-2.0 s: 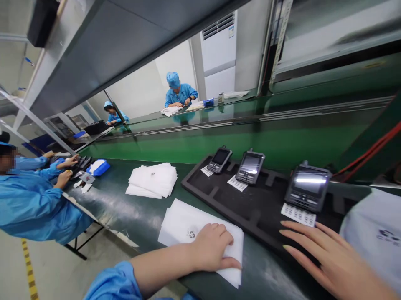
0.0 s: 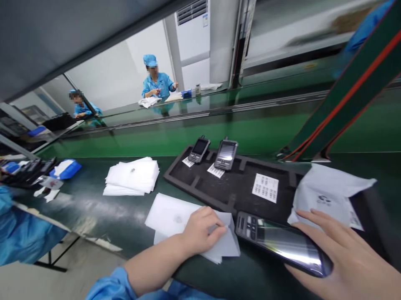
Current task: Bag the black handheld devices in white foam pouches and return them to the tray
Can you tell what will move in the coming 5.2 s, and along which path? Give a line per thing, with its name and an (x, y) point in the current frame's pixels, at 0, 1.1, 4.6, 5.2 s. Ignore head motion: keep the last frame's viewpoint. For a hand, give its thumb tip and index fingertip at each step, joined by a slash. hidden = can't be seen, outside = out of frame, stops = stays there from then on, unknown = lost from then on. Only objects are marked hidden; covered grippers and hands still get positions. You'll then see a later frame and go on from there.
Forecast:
white foam pouch: (195, 230) (188, 225) hidden (273, 179)
left hand: (226, 225)/(222, 230) (229, 212)/(218, 199) (265, 241)/(258, 206) (222, 258)/(223, 222)

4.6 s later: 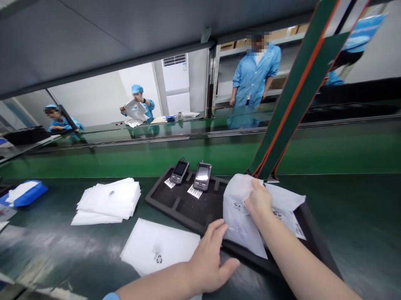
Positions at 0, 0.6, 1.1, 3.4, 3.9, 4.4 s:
black handheld device: (202, 176) (202, 176) (202, 176) (224, 247) (231, 258) (223, 272)
white foam pouch: hidden hidden hidden (168, 238) (168, 257) (172, 258)
left hand: (234, 263)/(227, 226) (198, 289)/(200, 246) (186, 238)/(189, 241) (202, 253)/(202, 259) (200, 247)/(199, 256) (201, 247)/(201, 242)

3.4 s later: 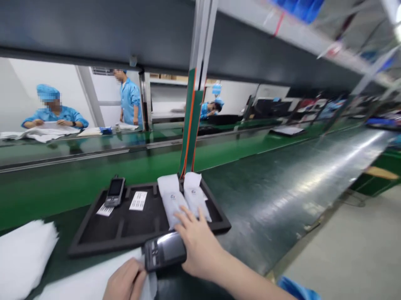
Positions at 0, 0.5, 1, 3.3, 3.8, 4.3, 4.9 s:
black handheld device: (166, 251) (173, 258) (168, 277) hidden hidden hidden hidden
white foam pouch: (103, 279) outside outside hidden (169, 243) (164, 231) (143, 221)
left hand: (146, 271)/(147, 278) (143, 266)/(143, 276) (145, 265)/(146, 259) unknown
right hand: (186, 259)/(174, 229) (185, 258)/(176, 245) (183, 277)/(167, 257) unknown

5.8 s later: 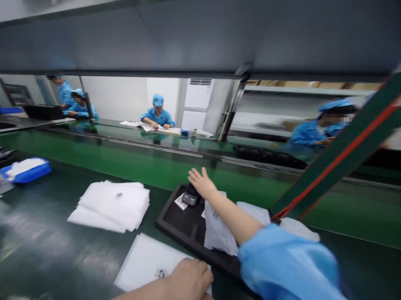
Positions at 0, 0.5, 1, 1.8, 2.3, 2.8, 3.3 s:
black handheld device: (191, 194) (197, 196) (254, 295) outside outside outside outside
white foam pouch: hidden hidden (178, 269) outside outside outside outside
right hand: (191, 185)/(188, 178) (204, 187)/(199, 183) outside/(270, 270) outside outside outside outside/(242, 295)

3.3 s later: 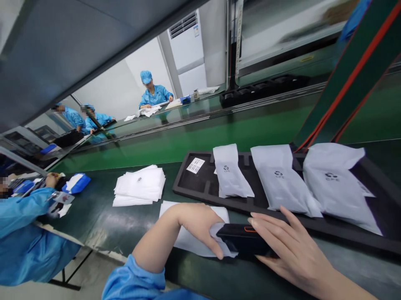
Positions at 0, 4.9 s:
right hand: (260, 237)/(246, 223) (296, 188)/(276, 195)

